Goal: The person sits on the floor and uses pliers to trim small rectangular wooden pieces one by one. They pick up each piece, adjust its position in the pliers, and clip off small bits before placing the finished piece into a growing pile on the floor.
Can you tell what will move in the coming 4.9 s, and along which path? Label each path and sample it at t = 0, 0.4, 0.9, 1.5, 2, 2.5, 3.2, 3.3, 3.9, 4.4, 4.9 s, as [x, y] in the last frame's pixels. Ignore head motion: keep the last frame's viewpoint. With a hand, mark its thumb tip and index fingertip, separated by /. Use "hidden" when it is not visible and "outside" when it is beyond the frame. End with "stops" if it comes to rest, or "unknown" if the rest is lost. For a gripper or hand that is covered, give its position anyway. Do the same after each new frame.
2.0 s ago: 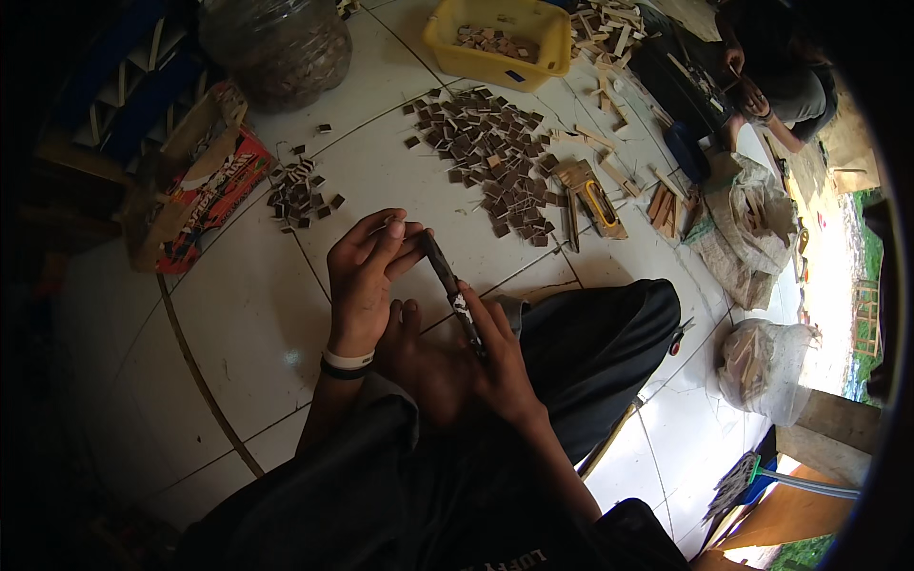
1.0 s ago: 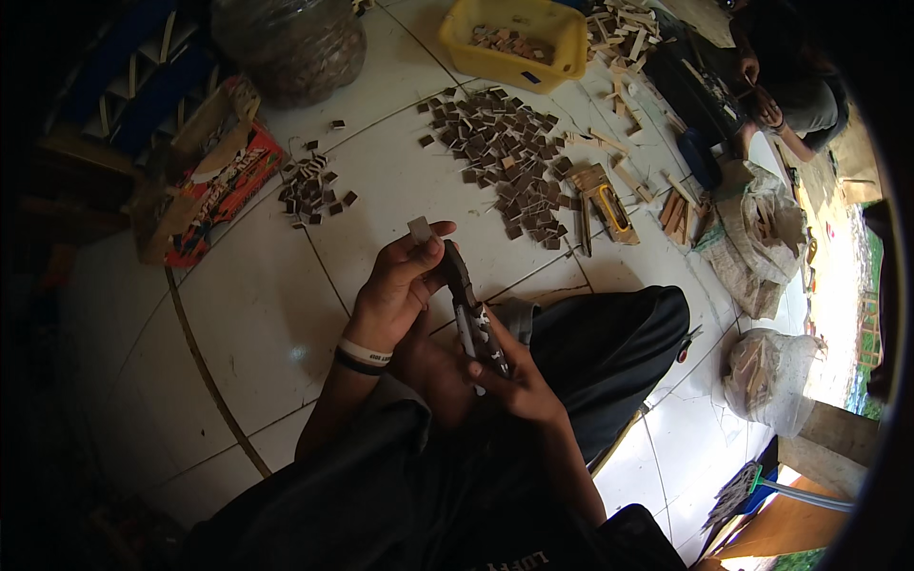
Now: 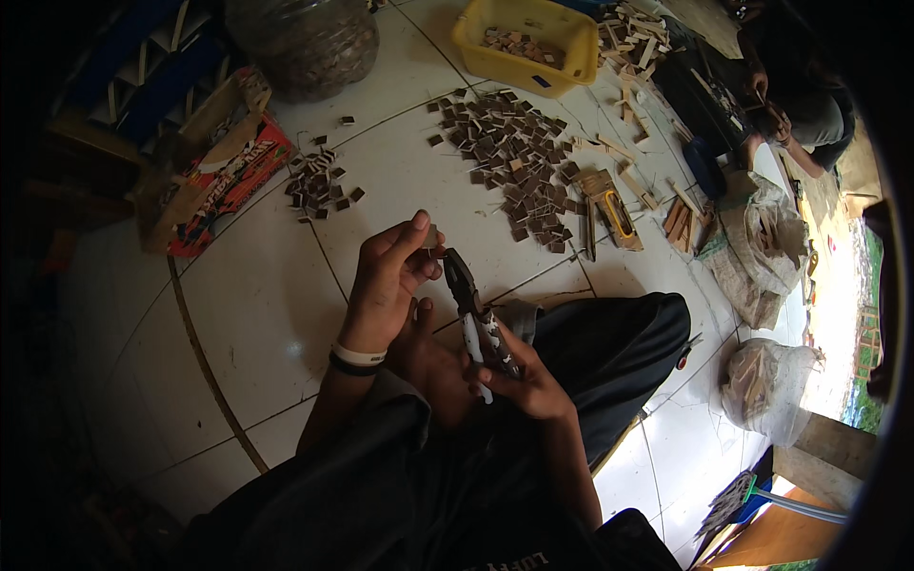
pliers with white handles: [474, 317] [476, 310] [487, 308] [484, 309] [478, 314] [484, 318] [520, 302] [530, 299] [528, 297] [522, 302] [500, 299]
small brown wooden square: [430, 234] [426, 233] [448, 239] [459, 240] [459, 247] [466, 258] [351, 177] [351, 177] hidden hidden hidden
small brown wooden square: hidden hidden hidden hidden hidden hidden hidden hidden [511, 219] [456, 222] [455, 233]
left hand: [416, 218]/[433, 237] [417, 217]/[437, 228] [449, 236]/[453, 232] [459, 247]/[462, 231] [458, 256]/[463, 237] [464, 272]/[473, 248] [348, 224]/[339, 214] [373, 226]/[366, 215] [503, 238]/[511, 229] [466, 225]/[457, 209] [456, 233]/[460, 222]
right hand: [476, 376]/[469, 319] [480, 365]/[485, 304] [485, 365]/[495, 310] [484, 373]/[493, 313] [468, 369]/[462, 358] [456, 367]/[462, 364] [504, 333]/[491, 322] [512, 326]/[502, 311] [515, 325]/[505, 311] [508, 347]/[506, 322] [490, 349]/[499, 311]

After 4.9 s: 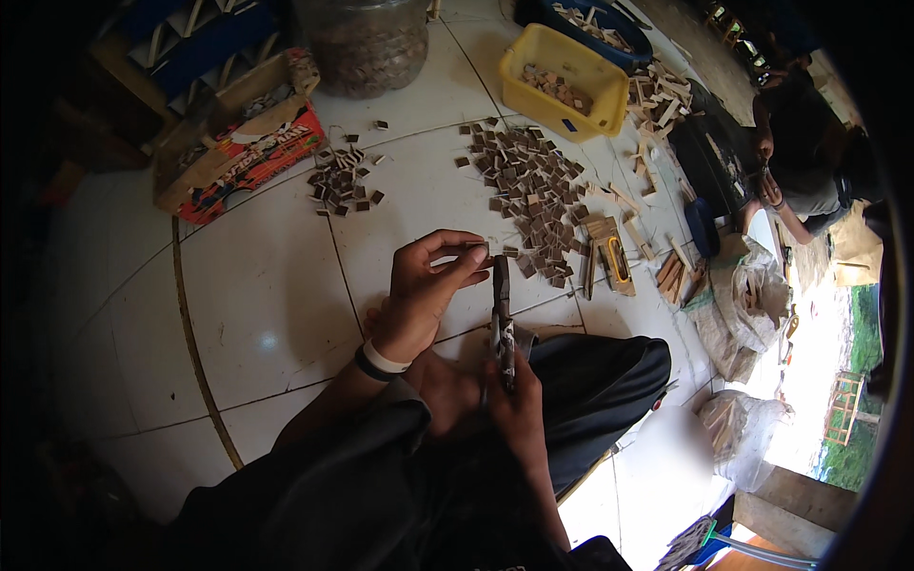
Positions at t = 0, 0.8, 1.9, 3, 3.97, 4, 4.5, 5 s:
pliers with white handles: [503, 321] [504, 320] [503, 319] [481, 308] [480, 314] [480, 314] [477, 316] [481, 322]
small brown wooden square: [478, 253] [484, 259] [482, 259] [449, 260] [454, 247] stops
left hand: [481, 253]/[483, 243] [485, 256]/[486, 249] [483, 256]/[481, 253] [451, 251]/[452, 259] [451, 238]/[462, 241] [448, 236]/[461, 242] [451, 236]/[464, 244] [453, 241]/[468, 253]
right hand: [487, 366]/[500, 332] [487, 364]/[511, 317] [485, 361]/[516, 310] [499, 351]/[496, 294] [483, 359]/[496, 299] [482, 359]/[494, 299] [480, 357]/[489, 298] [490, 375]/[493, 301]

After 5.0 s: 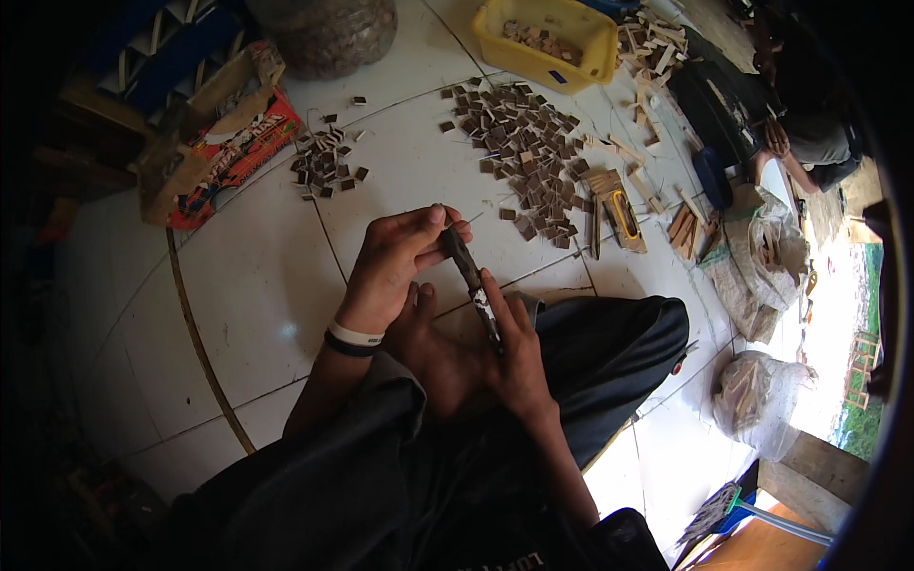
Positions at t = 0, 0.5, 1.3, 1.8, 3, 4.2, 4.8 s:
small brown wooden square: [441, 221] [424, 208] [432, 211] [424, 212] [435, 198] [459, 219] [464, 224]
left hand: [436, 210]/[455, 220] [416, 196]/[433, 205] [434, 206]/[444, 222] [451, 211]/[458, 196] [432, 210]/[446, 195] [458, 236]/[462, 207] [457, 248]/[466, 222]
right hand: [494, 348]/[488, 269] [483, 332]/[493, 271] [481, 332]/[495, 270] [480, 329]/[492, 269] [472, 347]/[465, 301] [473, 345]/[482, 298] [441, 347]/[434, 344]

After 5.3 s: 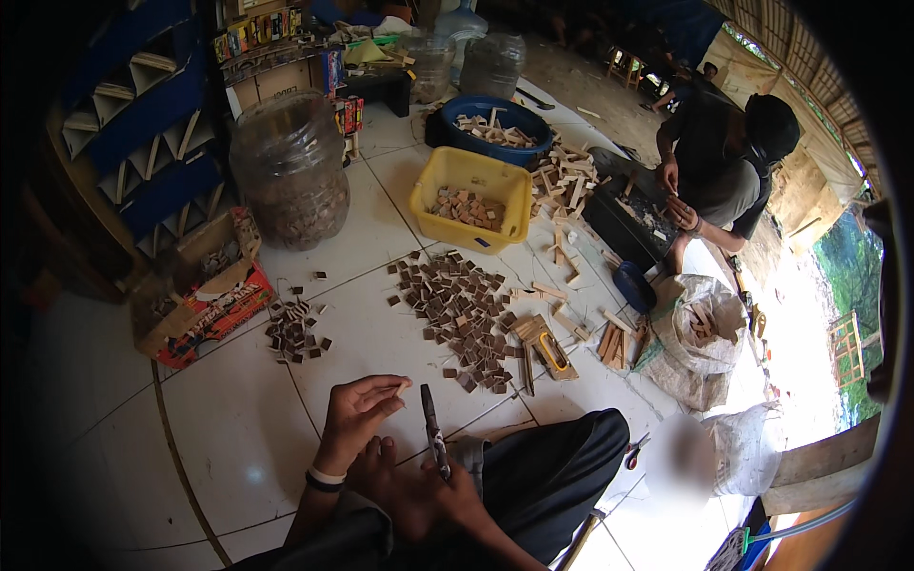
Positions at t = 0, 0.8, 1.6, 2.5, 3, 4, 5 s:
pliers with white handles: [436, 438] [483, 425] [464, 428] [458, 429] [451, 434] [437, 448] [439, 433]
small brown wooden square: [403, 387] [337, 344] stops
small brown wooden square: [450, 373] [450, 367] [417, 380] [419, 383] [419, 382] [409, 400] [408, 373]
left hand: [399, 402]/[400, 380] [450, 385]/[455, 359] [426, 386]/[428, 367] [429, 387]/[429, 373] [422, 389]/[421, 376] [404, 408]/[434, 398] [414, 377]/[414, 357]
right hand: [422, 464]/[425, 462] [471, 441]/[460, 433] [457, 461]/[466, 421] [451, 465]/[458, 426] [442, 461]/[456, 421] [429, 484]/[422, 474] [438, 468]/[451, 419]

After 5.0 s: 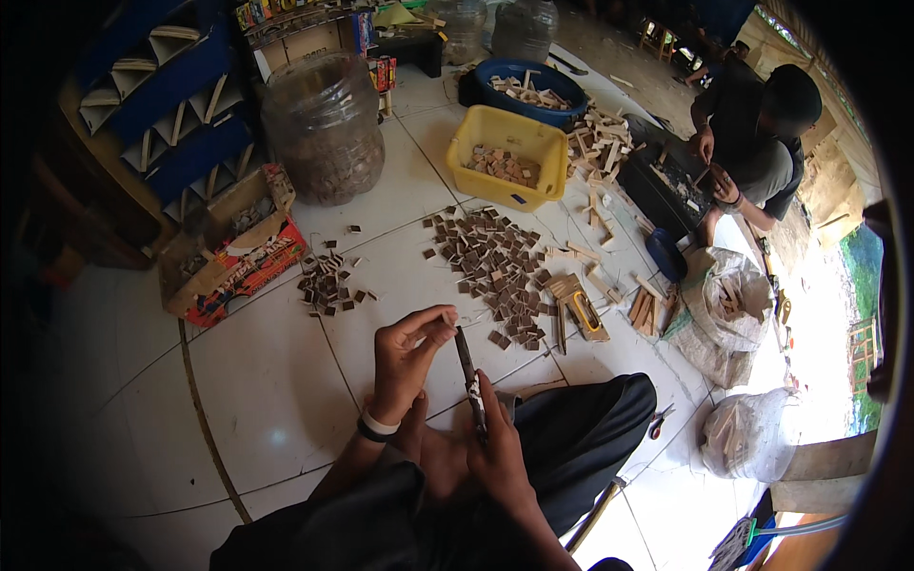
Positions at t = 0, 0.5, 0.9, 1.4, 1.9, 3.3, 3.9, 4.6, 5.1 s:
left hand: [452, 327]/[451, 307] [437, 318]/[448, 314] [438, 320]/[444, 314] [438, 322]/[443, 315] [441, 324]/[444, 316] [462, 341]/[470, 327] [432, 319]/[455, 314] [434, 325]/[448, 322] [454, 337]/[455, 317]
right hand: [469, 422]/[486, 371] [466, 424]/[479, 372] [468, 426]/[476, 375] [471, 422]/[482, 371] [477, 420]/[488, 371] [470, 437]/[472, 395] [466, 440]/[469, 392] [466, 438]/[464, 427] [475, 431]/[477, 392]

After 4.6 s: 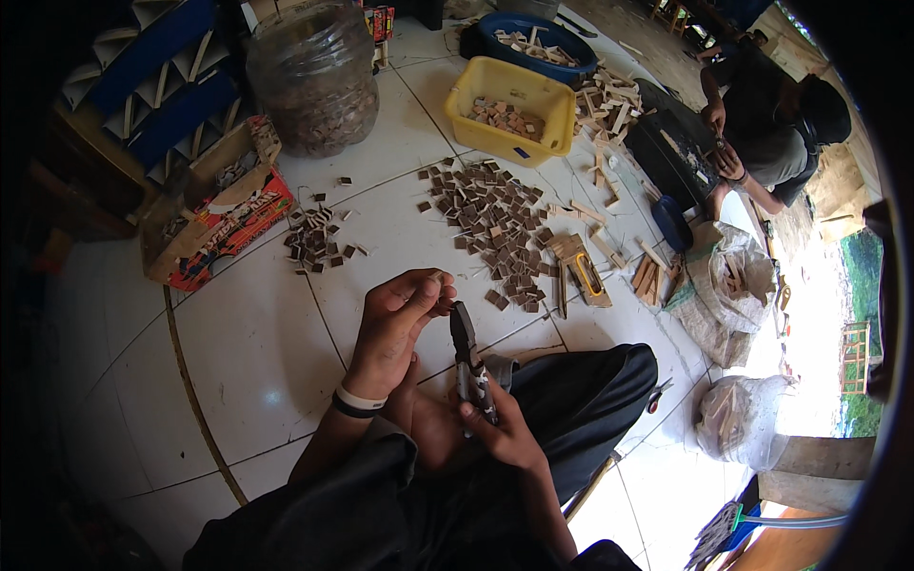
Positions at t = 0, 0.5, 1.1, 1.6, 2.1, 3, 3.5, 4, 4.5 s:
pliers with white handles: [470, 365] [478, 360] [482, 357] [478, 354] [482, 360] [442, 325] stops
small hammer: [590, 488] [590, 488] [590, 488] [590, 488] [590, 488] [590, 488] [590, 488] [575, 503] [597, 496]
small brown wooden square: [438, 290] [447, 286] [466, 299] [466, 297] [473, 307] [403, 291] [384, 293] [389, 309] [387, 307]
left hand: [428, 282]/[443, 280] [449, 296]/[451, 274] [464, 316]/[471, 288] [467, 315]/[471, 289] [469, 325]/[479, 298] [400, 298]/[400, 277] [383, 303]/[390, 275] [391, 317]/[388, 297] [394, 304]/[394, 300]
right hand: [460, 407]/[458, 394] [470, 399]/[473, 356] [470, 400]/[470, 365] [459, 403]/[456, 387] [445, 396]/[458, 393] [469, 364]/[486, 314] [653, 396]/[654, 386] [600, 469]/[616, 464] [641, 448]/[639, 448]

